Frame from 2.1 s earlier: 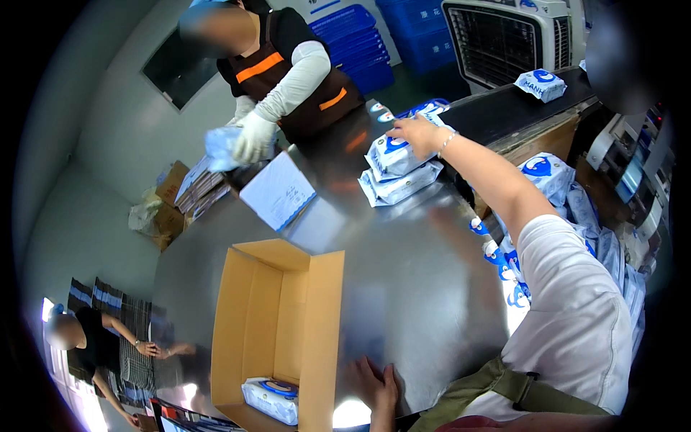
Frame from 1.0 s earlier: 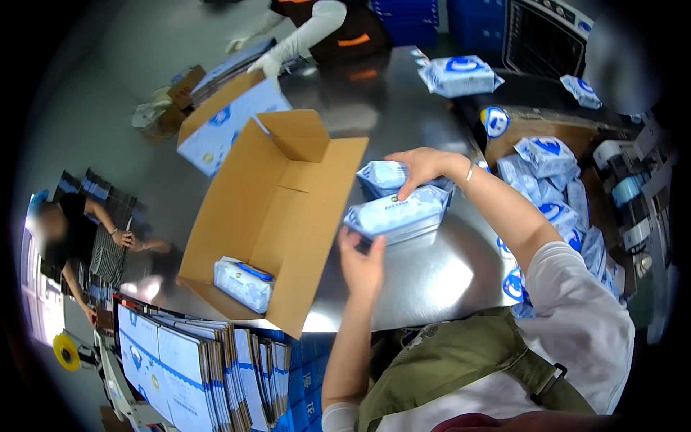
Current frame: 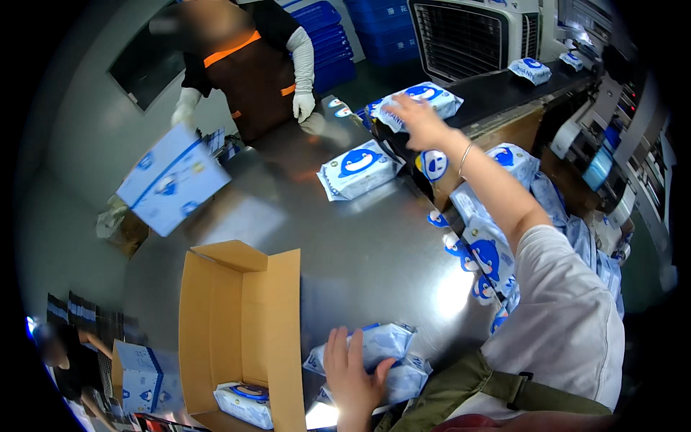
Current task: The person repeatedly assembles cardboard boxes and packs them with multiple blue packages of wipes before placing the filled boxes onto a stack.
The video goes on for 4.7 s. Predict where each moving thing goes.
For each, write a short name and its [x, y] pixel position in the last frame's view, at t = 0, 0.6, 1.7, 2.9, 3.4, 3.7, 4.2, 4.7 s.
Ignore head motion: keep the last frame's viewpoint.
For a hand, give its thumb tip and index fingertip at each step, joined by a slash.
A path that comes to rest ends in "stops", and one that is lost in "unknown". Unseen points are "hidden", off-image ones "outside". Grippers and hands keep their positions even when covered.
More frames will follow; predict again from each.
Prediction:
blue and white cardboard box: [243, 335] [243, 335] [243, 335] [299, 361] [187, 364] [140, 354] stops
blue and white cardboard box: hidden hidden hidden hidden outside outside outside [271, 358]
blue pack of wipes: [367, 346] [368, 347] [383, 376] [288, 353] hidden hidden hidden hidden
blue pack of wipes: [394, 380] [389, 384] [370, 412] [262, 369] hidden hidden hidden hidden
blue pack of wipes: [419, 106] [341, 186] [396, 293] [361, 290] hidden hidden hidden hidden
blue pack of wipes: [360, 170] [360, 170] [387, 354] [318, 334] hidden hidden hidden hidden
left hand: [392, 357]/[358, 336] [387, 340]/[360, 330] [385, 411]/[368, 397] [278, 399]/[257, 386] unknown
right hand: [413, 139]/[386, 109] [363, 181]/[334, 167] [418, 283]/[386, 262] [464, 299]/[438, 260] [231, 333]/[219, 307] [325, 372]/[300, 368] [338, 366]/[323, 352] [313, 343]/[342, 312]

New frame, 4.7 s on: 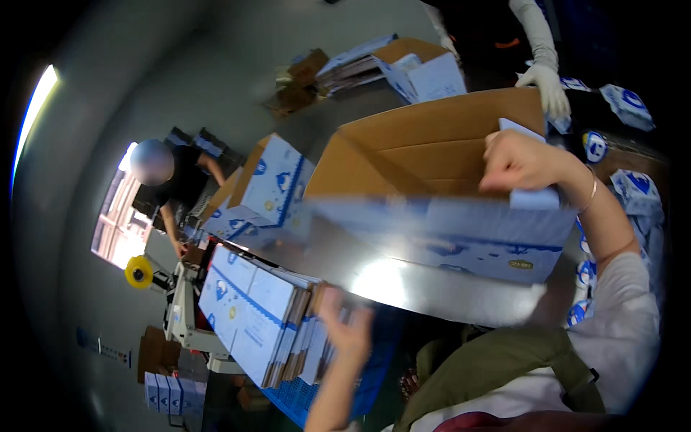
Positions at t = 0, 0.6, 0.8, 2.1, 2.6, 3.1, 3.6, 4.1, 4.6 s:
blue and white cardboard box: [437, 186] [432, 224] [429, 239] [401, 222] [380, 209] [374, 208] [373, 209] [415, 194] [409, 199]
blue pack of wipes: hidden hidden hidden [655, 111] [655, 111] [655, 111] [528, 136] [419, 117] [350, 237]
left hand: [365, 308]/[336, 288] [357, 244]/[342, 221] [346, 243]/[320, 227] [327, 252]/[317, 246] [315, 241]/[305, 245] [314, 243]/[304, 240] [312, 242]/[303, 245] [340, 203]/[334, 209] [327, 214]/[319, 214]
right hand: [482, 185]/[507, 184] [471, 157]/[471, 135] [464, 213]/[445, 181] [452, 249]/[443, 242] [432, 240]/[421, 205] [503, 168]/[487, 136] [536, 155]/[525, 135] [470, 120]/[452, 111] [479, 209]/[476, 183]

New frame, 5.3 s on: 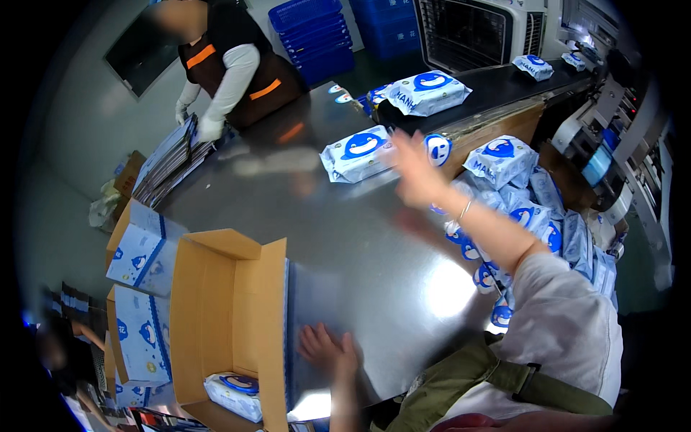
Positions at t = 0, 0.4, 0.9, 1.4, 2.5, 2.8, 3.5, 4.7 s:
blue pack of wipes: [358, 154] [358, 154] [399, 293] [413, 270] [383, 379] [382, 385] [382, 379] [228, 365]
blue pack of wipes: [426, 93] [351, 128] [383, 257] [399, 231] [361, 342] [357, 344] [357, 341] [228, 338]
blue pack of wipes: [532, 67] [532, 67] [532, 67] [532, 67] [532, 67] [532, 67] [391, 256] [236, 293]
blue pack of wipes: hidden [549, 69] [549, 69] [549, 69] [420, 91] [343, 121] [364, 223] [236, 266]
left hand: [347, 334]/[318, 326] [349, 334]/[320, 328] [347, 331]/[323, 323] [396, 344]/[357, 326] [362, 377]/[360, 350] [379, 388]/[360, 355] [371, 394]/[363, 354] [266, 362]/[239, 363]
right hand: [405, 180]/[384, 153] [375, 132]/[347, 111] [429, 262]/[391, 254] [405, 260]/[386, 211] [437, 99]/[411, 69] [363, 133]/[337, 113] [387, 243]/[366, 197] [262, 268]/[257, 251]

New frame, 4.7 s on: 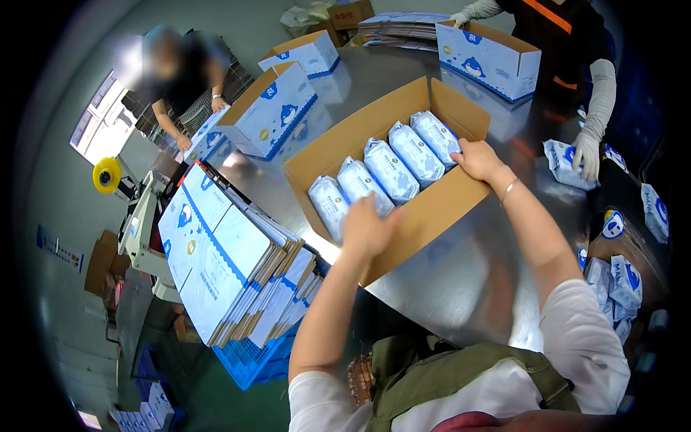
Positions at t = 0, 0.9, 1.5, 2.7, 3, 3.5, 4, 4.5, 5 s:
blue and white cardboard box: [389, 178] [348, 167] [288, 108] stops
blue and white cardboard box: [205, 248] [203, 245] [208, 241] [466, 210] [453, 198] [514, 139] [478, 227] [409, 176] [396, 172]
left hand: [399, 214]/[370, 195] [208, 264]/[178, 271] [174, 273]/[170, 286] [354, 270]/[363, 211] [367, 185]/[334, 150] [449, 249]/[446, 223] [377, 188]/[375, 165] [321, 177]/[312, 173] [316, 182]/[306, 176]
right hand: [456, 159]/[460, 146] [394, 195]/[423, 163] [433, 275]/[430, 248] [499, 242]/[508, 235] [499, 196]/[485, 153] [547, 254]/[551, 226] [474, 275]/[473, 273] [432, 245]/[431, 208] [569, 172]/[574, 142]

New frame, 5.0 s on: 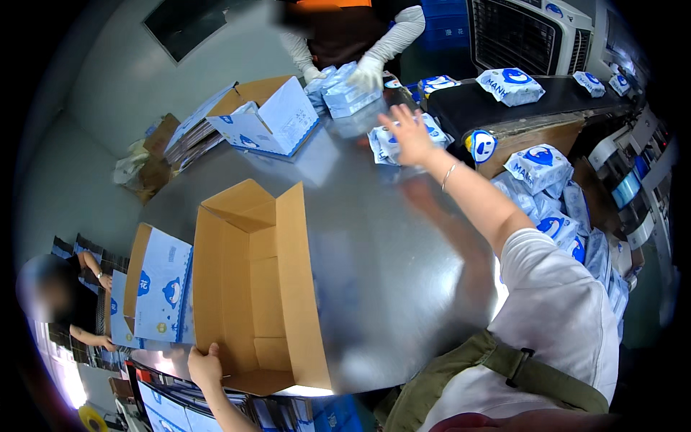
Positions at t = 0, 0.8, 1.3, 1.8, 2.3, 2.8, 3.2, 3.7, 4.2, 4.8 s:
blue and white cardboard box: [259, 289] [266, 284] [272, 283] [253, 290] stops
blue pack of wipes: [408, 140] [331, 236] [253, 372] [255, 363] stops
blue pack of wipes: hidden [504, 161] [504, 161] [504, 161] [504, 161] [504, 161] [504, 161] [494, 260] [454, 379] [466, 347]
blue pack of wipes: hidden hidden hidden [614, 139] [614, 139] [614, 139] [417, 99] [411, 308] [380, 291] [373, 325]
left hand: [213, 346]/[204, 346] [204, 329]/[204, 333] [207, 332]/[206, 334] outside outside outside/[374, 408] [384, 363]/[377, 356] [413, 375]/[417, 356] [399, 337]/[360, 306] [368, 359]/[366, 328]
right hand: [400, 145]/[382, 118] [387, 238]/[365, 187] [291, 370]/[268, 357] [405, 336]/[391, 320] [406, 331]/[389, 317] [477, 94]/[456, 59] [408, 128]/[387, 103] [432, 329]/[405, 323] [388, 310]/[352, 290] [471, 124]/[464, 94]

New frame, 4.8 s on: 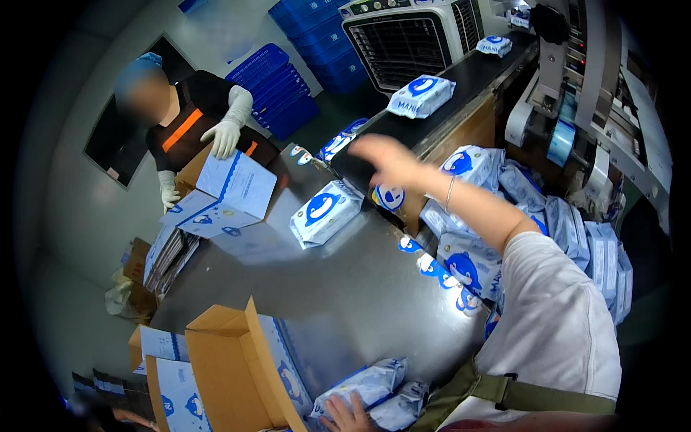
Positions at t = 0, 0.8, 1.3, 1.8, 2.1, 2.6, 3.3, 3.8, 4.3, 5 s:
blue and white cardboard box: [246, 373] [246, 373] [246, 373] [246, 373] [246, 373] [246, 373] [246, 373] [246, 373] [292, 399] [318, 419]
blue pack of wipes: [397, 408] [378, 410] [364, 426] outside outside [242, 422] [247, 419] [279, 431] [266, 427] outside
blue pack of wipes: [362, 387] [371, 388] [358, 382] [354, 391] [320, 393] [230, 394] [239, 389] [239, 389] [269, 392] [294, 430]
blue pack of wipes: [326, 213] [326, 213] [349, 339] [345, 370] [322, 345] [228, 364] [247, 363] [278, 384] [267, 367] [267, 367]
blue pack of wipes: [421, 96] [285, 223] [305, 331] [330, 357] [286, 357] [217, 357] [236, 346] [265, 367] [272, 347] [272, 347]
left hand: [368, 415]/[354, 392] [391, 423]/[362, 392] [374, 421]/[367, 385] [370, 412]/[373, 401] [351, 420]/[316, 417] [240, 421]/[261, 412] [267, 404]/[256, 429] [297, 425]/outside [319, 426]/outside outside
right hand: [373, 176]/[353, 153] [320, 213]/[293, 200] [367, 302]/[323, 275] [353, 313]/[338, 305] [354, 259]/[321, 241] [226, 334]/[219, 324] [246, 342]/[230, 313] [311, 393]/[257, 374] [296, 417]/[247, 408] [373, 397]/[367, 372]

